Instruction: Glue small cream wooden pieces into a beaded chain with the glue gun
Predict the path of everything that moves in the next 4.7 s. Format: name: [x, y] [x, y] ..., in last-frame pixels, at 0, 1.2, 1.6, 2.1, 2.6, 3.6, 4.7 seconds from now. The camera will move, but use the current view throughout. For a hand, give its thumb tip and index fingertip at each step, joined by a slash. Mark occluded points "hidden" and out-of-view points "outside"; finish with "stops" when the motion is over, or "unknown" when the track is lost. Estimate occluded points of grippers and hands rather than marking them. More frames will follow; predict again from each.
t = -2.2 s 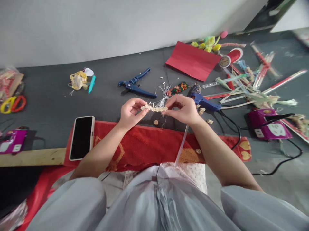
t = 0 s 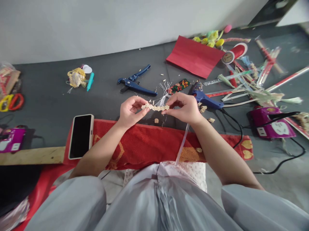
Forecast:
cream wooden beaded chain: [154, 108] [155, 108] [155, 107] [155, 108] [154, 105] [151, 101] [150, 103]
small cream wooden piece: [167, 107] [167, 107] [167, 107] [167, 107] [166, 103] [164, 100] [164, 102]
left hand: [150, 109]/[147, 105] [151, 110]/[146, 105] [151, 109]/[146, 105] [150, 110]/[147, 106] [151, 107]/[145, 104] [147, 104]/[142, 98] [146, 106]/[142, 97]
right hand: [159, 116]/[168, 108] [160, 116]/[168, 107] [159, 116]/[168, 107] [159, 115]/[168, 107] [161, 108]/[165, 103] [161, 104]/[163, 100] [163, 105]/[162, 101]

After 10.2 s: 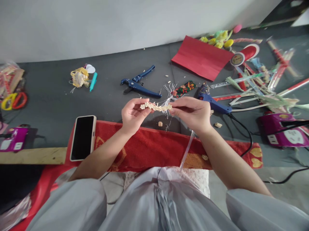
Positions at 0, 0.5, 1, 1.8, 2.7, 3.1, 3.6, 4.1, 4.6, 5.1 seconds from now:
left hand: [152, 111]/[148, 101] [152, 110]/[148, 102] [152, 111]/[149, 104] [152, 111]/[149, 105] [153, 111]/[149, 104] [153, 111]/[150, 104] [153, 112]/[152, 104] [154, 114]/[153, 104] stops

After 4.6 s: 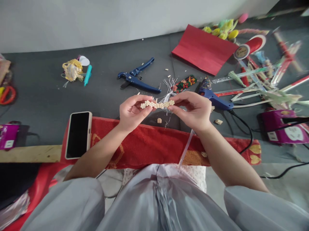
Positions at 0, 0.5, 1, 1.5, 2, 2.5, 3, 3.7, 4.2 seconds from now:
left hand: [153, 110]/[154, 100] [153, 109]/[154, 101] [153, 109]/[153, 100] [152, 109]/[152, 98] [153, 109]/[152, 97] [152, 108]/[152, 98] [150, 107]/[153, 97] [149, 107]/[155, 95] [149, 106]/[155, 93]

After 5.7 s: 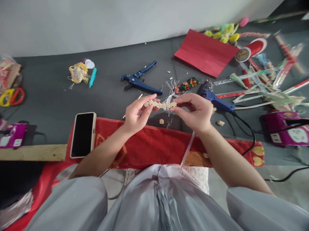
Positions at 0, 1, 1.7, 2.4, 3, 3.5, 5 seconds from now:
small cream wooden piece: [174, 104] [174, 104] [174, 102] [170, 107] [168, 113] [165, 118] [165, 118]
left hand: [152, 108]/[158, 96] [153, 109]/[158, 96] [154, 107]/[158, 96] [163, 113]/[162, 106] [160, 112]/[164, 104] [161, 112]/[164, 104] [161, 111]/[161, 103]
right hand: [168, 109]/[172, 105] [168, 109]/[172, 104] [167, 107]/[173, 103] [164, 112]/[168, 108] [169, 113]/[168, 113] [173, 110]/[173, 110] unknown

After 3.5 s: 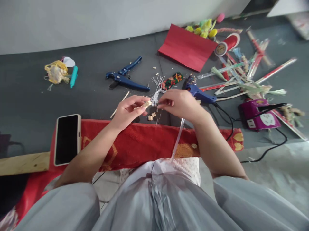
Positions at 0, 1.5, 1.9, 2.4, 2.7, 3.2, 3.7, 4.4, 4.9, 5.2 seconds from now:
blue hot glue gun: [196, 90] hidden [195, 89] [181, 94] [180, 96] [181, 97] [182, 97] stops
left hand: [147, 108]/[150, 100] [147, 107]/[147, 99] [145, 106]/[145, 97] [145, 106]/[144, 96] [148, 107]/[146, 100] [147, 108]/[148, 102] stops

